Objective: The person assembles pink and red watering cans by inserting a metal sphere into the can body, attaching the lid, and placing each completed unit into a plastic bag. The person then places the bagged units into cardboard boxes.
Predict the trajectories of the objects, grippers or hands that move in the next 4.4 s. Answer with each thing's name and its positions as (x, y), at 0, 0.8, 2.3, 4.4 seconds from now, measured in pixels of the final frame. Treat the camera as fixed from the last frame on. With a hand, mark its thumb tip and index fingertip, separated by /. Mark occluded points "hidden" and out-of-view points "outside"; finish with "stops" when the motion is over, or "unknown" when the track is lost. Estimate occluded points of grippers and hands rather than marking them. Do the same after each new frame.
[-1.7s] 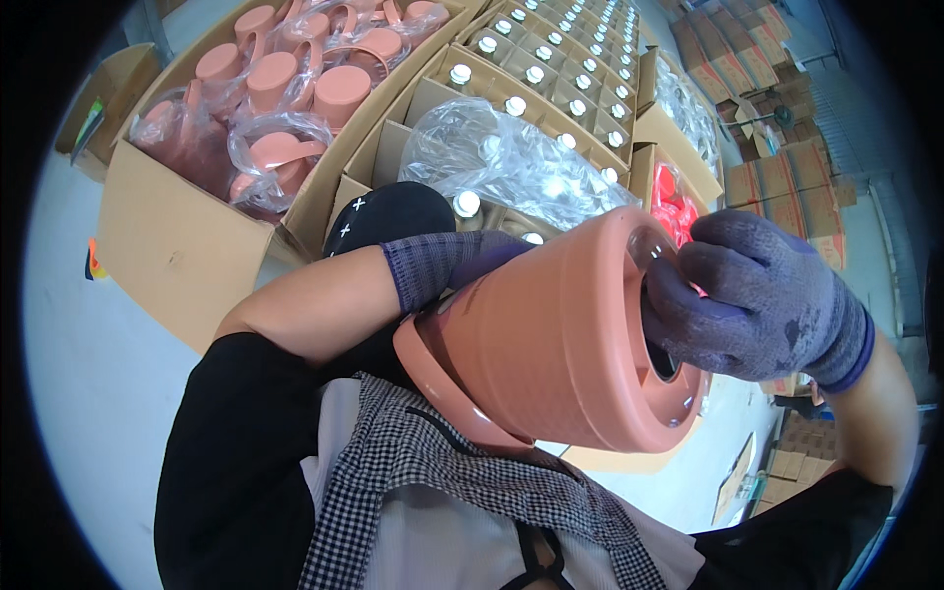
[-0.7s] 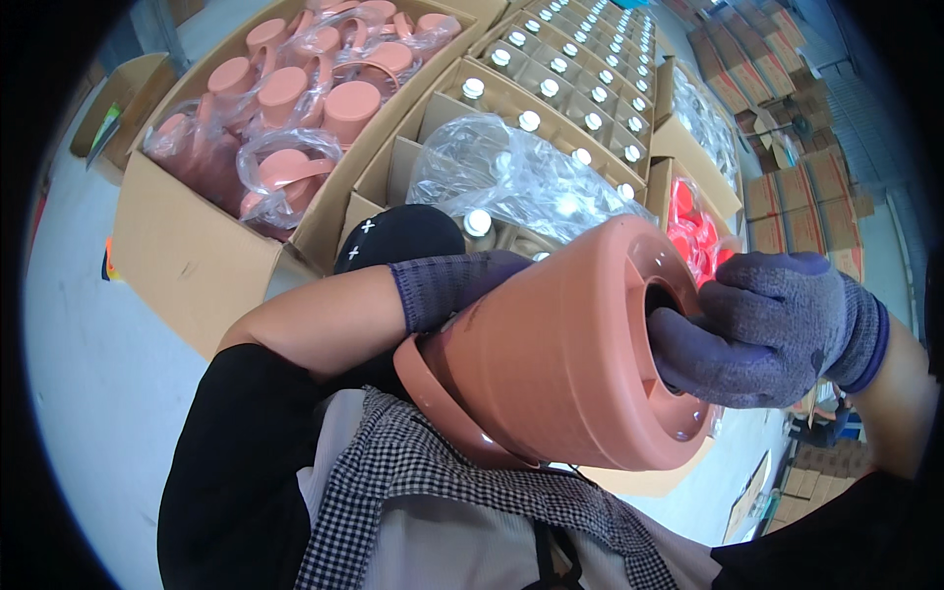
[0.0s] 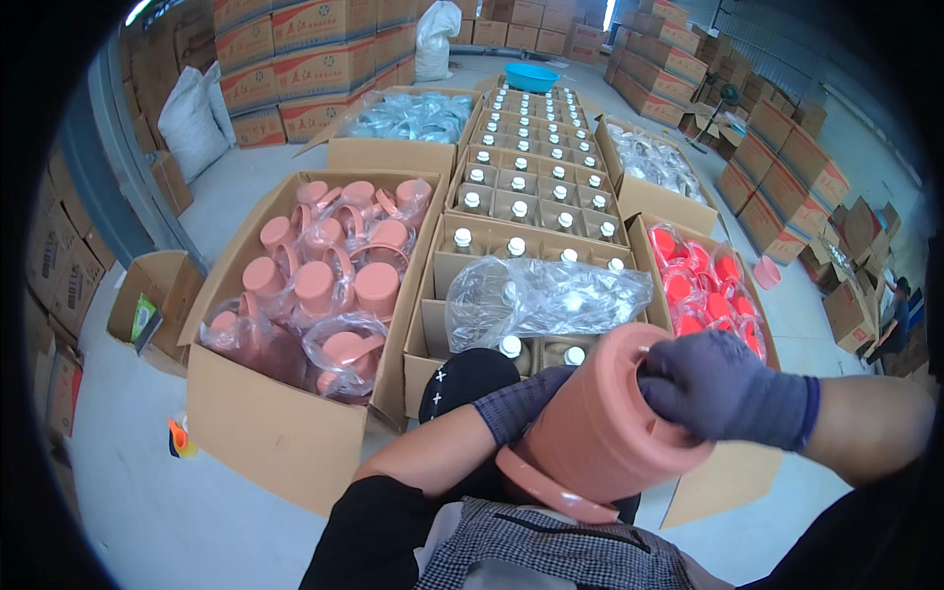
pink thermos jug with handle: (602, 425) (583, 431) (598, 410) (268, 318)
clear plastic bag: (543, 299) (543, 299) (604, 371) (303, 336)
left hand: (617, 404)/(635, 394) (602, 407)/(618, 396) (499, 393)/(511, 376) unknown
right hand: (647, 390)/(654, 381) (665, 392)/(637, 392) (631, 449)/(623, 414) (197, 83)/(192, 84)

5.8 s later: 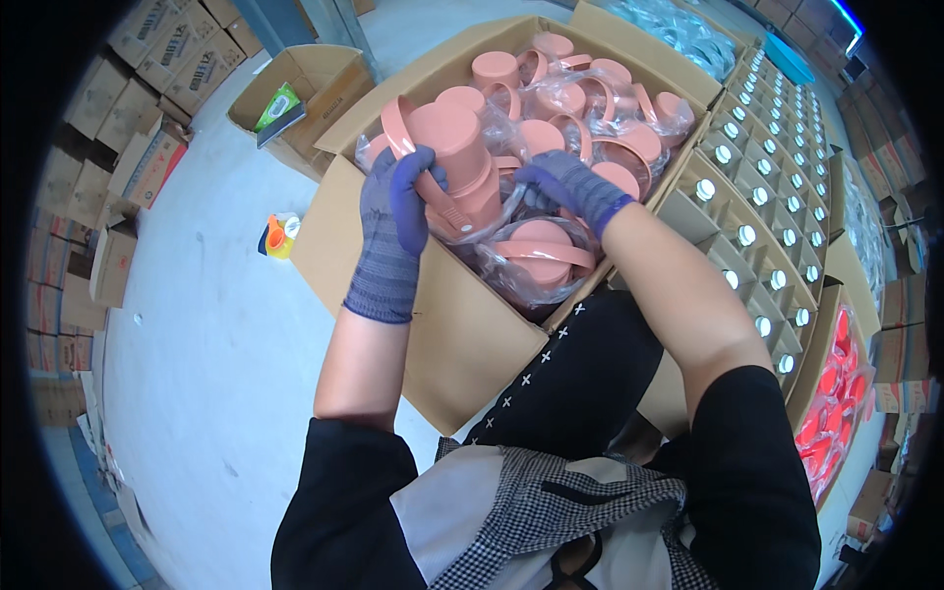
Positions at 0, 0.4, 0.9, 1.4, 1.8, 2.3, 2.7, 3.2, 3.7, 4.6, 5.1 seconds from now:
pink thermos jug with handle: (454, 170) (468, 160) (473, 188) (470, 194) (459, 194) stops
clear plastic bag: (484, 214) (483, 196) (488, 212) (468, 227) stops
pink thermos jug with handle: (379, 150) (379, 150) (379, 150) (379, 150) (407, 161) (378, 101) outside (810, 433) (762, 478) (772, 426) (778, 450)
round pink base cap with black center: hidden hidden hidden hidden hidden hidden hidden (896, 338) (827, 410) (797, 397) (807, 415)
pink cup-shaped thermos lid: (378, 147) (378, 147) (378, 147) (378, 147) (369, 106) (358, 46) hidden (708, 520) (696, 575) hidden hidden
left hand: (421, 152)/(427, 149) (449, 117)/(441, 126) (483, 212)/(456, 207) (474, 197)/(461, 196) (436, 156)/(423, 137) (341, 22)/(338, 33) unknown
right hand: (517, 192)/(528, 195) (537, 153)/(530, 175) (550, 206)/(549, 204) (560, 287)/(564, 232) (560, 285)/(565, 236) (565, 278)/(566, 238) (676, 162)/(623, 155) (882, 328)/(861, 289) (830, 404)/(822, 394) (796, 381)/(781, 346) (818, 392)/(801, 357)

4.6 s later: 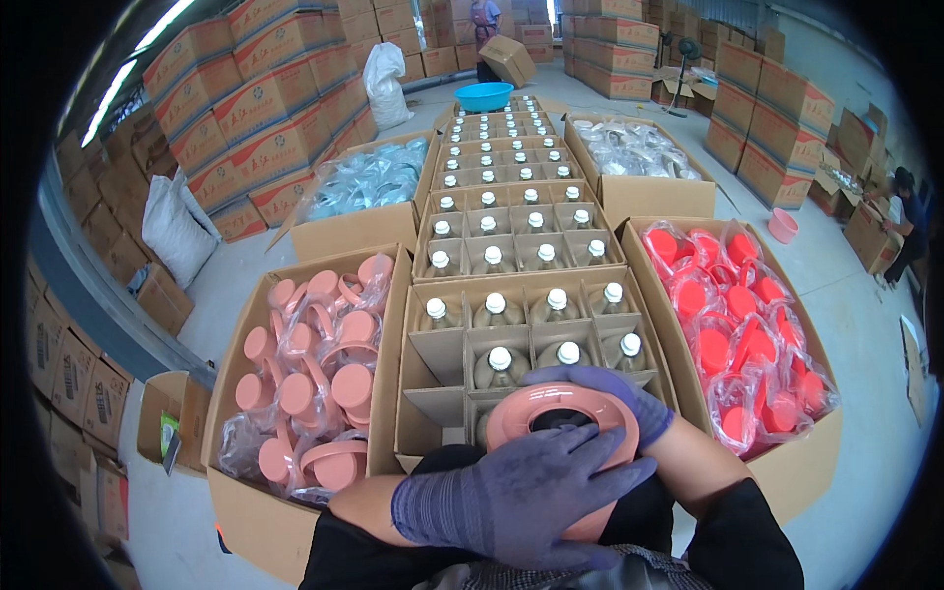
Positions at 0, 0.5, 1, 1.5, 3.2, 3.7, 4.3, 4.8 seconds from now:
pink thermos jug with handle: (563, 465) (579, 489) (551, 504) (562, 516) (577, 524) stops
round pink base cap with black center: (562, 423) (577, 432) (557, 434) (559, 409) (598, 311) (583, 366) hidden hidden
silver glass liner with white cap: (437, 317) (437, 317) (437, 317) (437, 317) (437, 317) (444, 314) (492, 251) (633, 337)
left hand: (592, 543)/(635, 461) (598, 555)/(645, 478) (524, 407)/(544, 432) (676, 477)/(717, 377) (581, 369)/(574, 314) (451, 313)/(437, 301) (450, 239)/(409, 197) (590, 464)/(527, 317)
right hand: (566, 403)/(533, 389) (594, 388)/(557, 378) (625, 411)/(588, 417) (538, 368)/(511, 344) (607, 316)/(599, 293) (570, 366)/(586, 341) (592, 294)/(536, 292) (755, 292)/(694, 256)

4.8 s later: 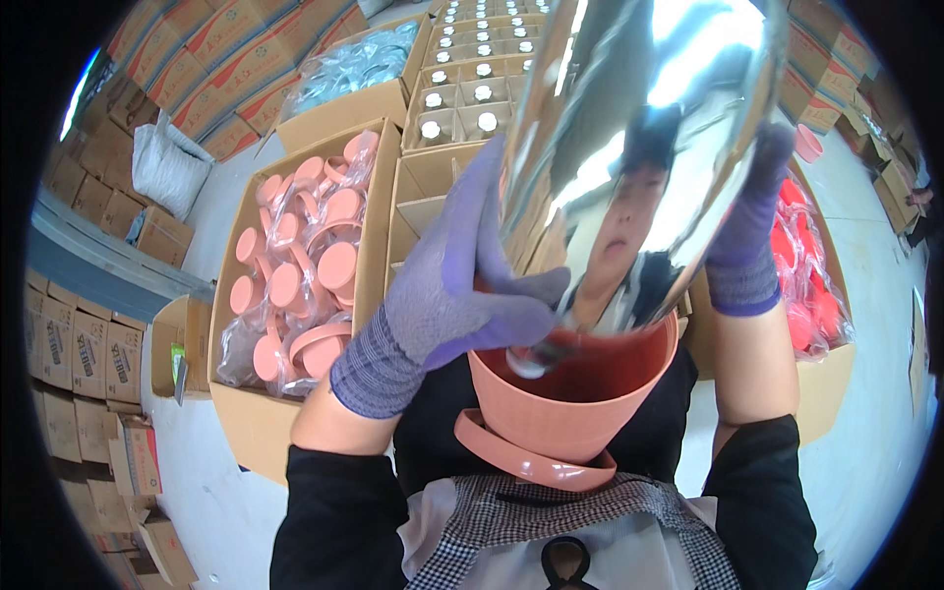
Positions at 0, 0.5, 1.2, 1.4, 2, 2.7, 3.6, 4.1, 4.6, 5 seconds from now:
pink thermos jug with handle: (561, 406) (561, 406) (561, 406) (561, 406) (561, 406) (561, 406) (547, 407) (565, 414) (587, 407) (565, 407)
round pink base cap with black center: hidden hidden (598, 240) (592, 227) (543, 170) (574, 294) (546, 286) (576, 284) (592, 273) (558, 274)
silver glass liner with white cap: (627, 170) (568, 300) (569, 338) (569, 338) (569, 338) hidden hidden hidden hidden hidden
left hand: (569, 329)/(498, 153) (520, 396)/(518, 210) (523, 336)/(570, 272) (529, 346)/(580, 270) (553, 212)/(543, 165) (489, 421)/(548, 298) (499, 260)/(538, 245) (516, 368)/(536, 255) (618, 333)/(602, 286) (468, 215)/(536, 216)
right hand: (783, 152)/(704, 94) (634, 372)/(610, 228) (640, 234)/(621, 225) (581, 256)/(581, 227) (561, 160)/(537, 172) (654, 230)/(650, 172) (640, 277)/(600, 249) (641, 254)/(607, 222) (605, 250)/(564, 229) (634, 332)/(617, 276)

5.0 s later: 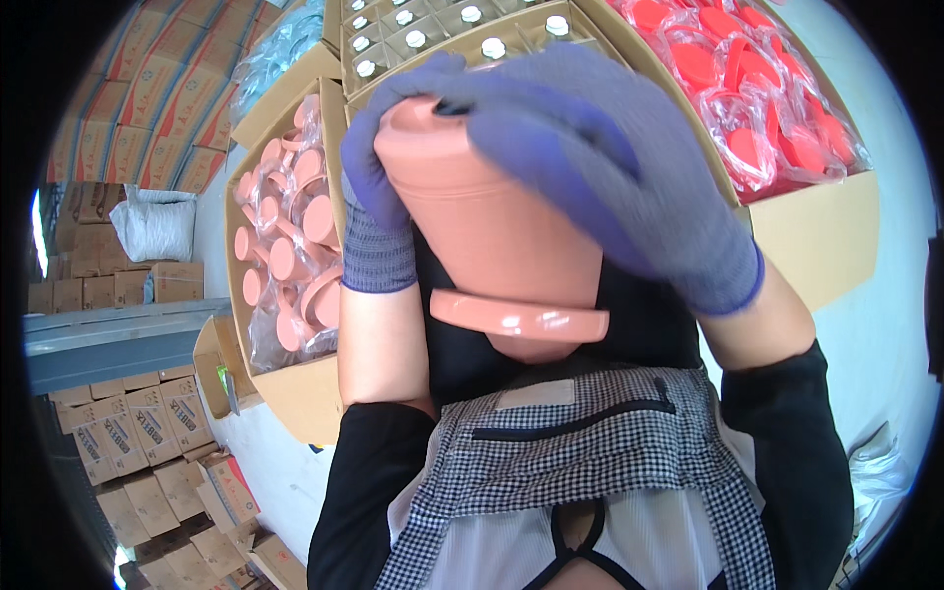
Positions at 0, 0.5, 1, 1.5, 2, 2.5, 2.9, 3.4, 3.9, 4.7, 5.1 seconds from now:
pink thermos jug with handle: (513, 251) (516, 229) (510, 236) (478, 231) (512, 236) (523, 293) (542, 282) (577, 304) (579, 288) (568, 278) (584, 263)
round pink base cap with black center: (465, 121) (476, 103) (461, 103) (443, 105) (491, 105) (577, 226) (600, 220) (672, 247) (670, 211) (641, 199) (641, 165)
pink cup-shaped thermos lid: (531, 344) (539, 336) (541, 346) (504, 358) (492, 348) hidden hidden hidden hidden hidden (468, 380)
left hand: (360, 108)/(432, 83) (380, 87)/(418, 67) (337, 101)/(365, 51) (389, 113)/(403, 68) (506, 146)/(474, 97) (515, 145)/(527, 105) (555, 156)/(568, 121) (556, 168)/(571, 137) (556, 165)/(574, 137) (563, 153)/(584, 132) (344, 213)/(329, 196)
right hand: (544, 137)/(501, 88) (550, 31)/(469, 32) (495, 81)/(442, 31) (521, 43)/(439, 30) (513, 26)/(447, 61) (552, 276)/(480, 220) (498, 319)/(578, 250) (643, 302)/(566, 337) (583, 282)/(563, 251) (551, 286)/(522, 237) (688, 229)/(657, 186)

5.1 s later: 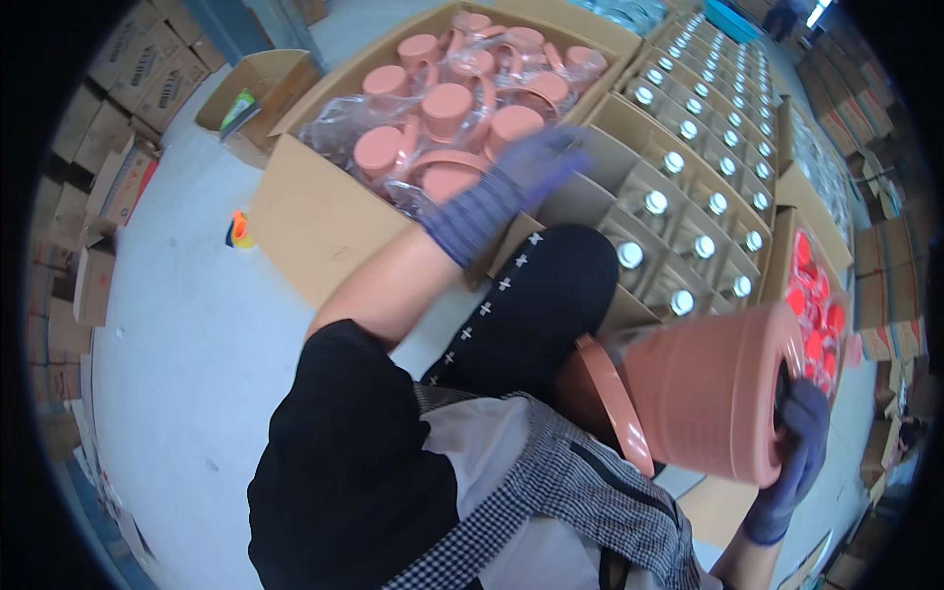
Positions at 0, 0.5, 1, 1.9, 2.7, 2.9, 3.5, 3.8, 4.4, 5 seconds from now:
pink thermos jug with handle: (693, 395) (692, 388) (671, 359) (689, 353) (678, 360) (674, 368) (666, 415) (720, 397) (708, 463) (692, 513)
clear plastic bag: (336, 128) (338, 115) (607, 136) (718, 308) (720, 340) (735, 348) (731, 354) (740, 571) outside outside
round pink base cap with black center: (777, 392) (781, 392) (728, 348) (738, 313) (721, 337) (716, 343) hidden hidden hidden hidden
silver glass liner with white cap: hidden hidden hidden hidden hidden hidden (621, 521) (736, 376) (775, 456) (683, 565)
pink cup-shaped thermos lid: (578, 391) (580, 362) hidden hidden hidden hidden hidden (592, 424) (592, 424) hidden
left hand: (571, 161)/(574, 136) (361, 115)/(353, 108) (686, 201)/(707, 178) (560, 406)/(595, 392) (558, 329)/(577, 321) (542, 401)/(568, 393) (623, 399)/(626, 358) (701, 329)/(693, 316) (820, 446)/(802, 301) outside/(630, 497)
right hand: (792, 439)/(787, 412) (858, 379)/(850, 341) (742, 217)/(725, 196) (656, 441)/(662, 417) (641, 450)/(647, 431) (620, 449)/(627, 429) (679, 413)/(659, 390) (770, 490)/(773, 460) unknown

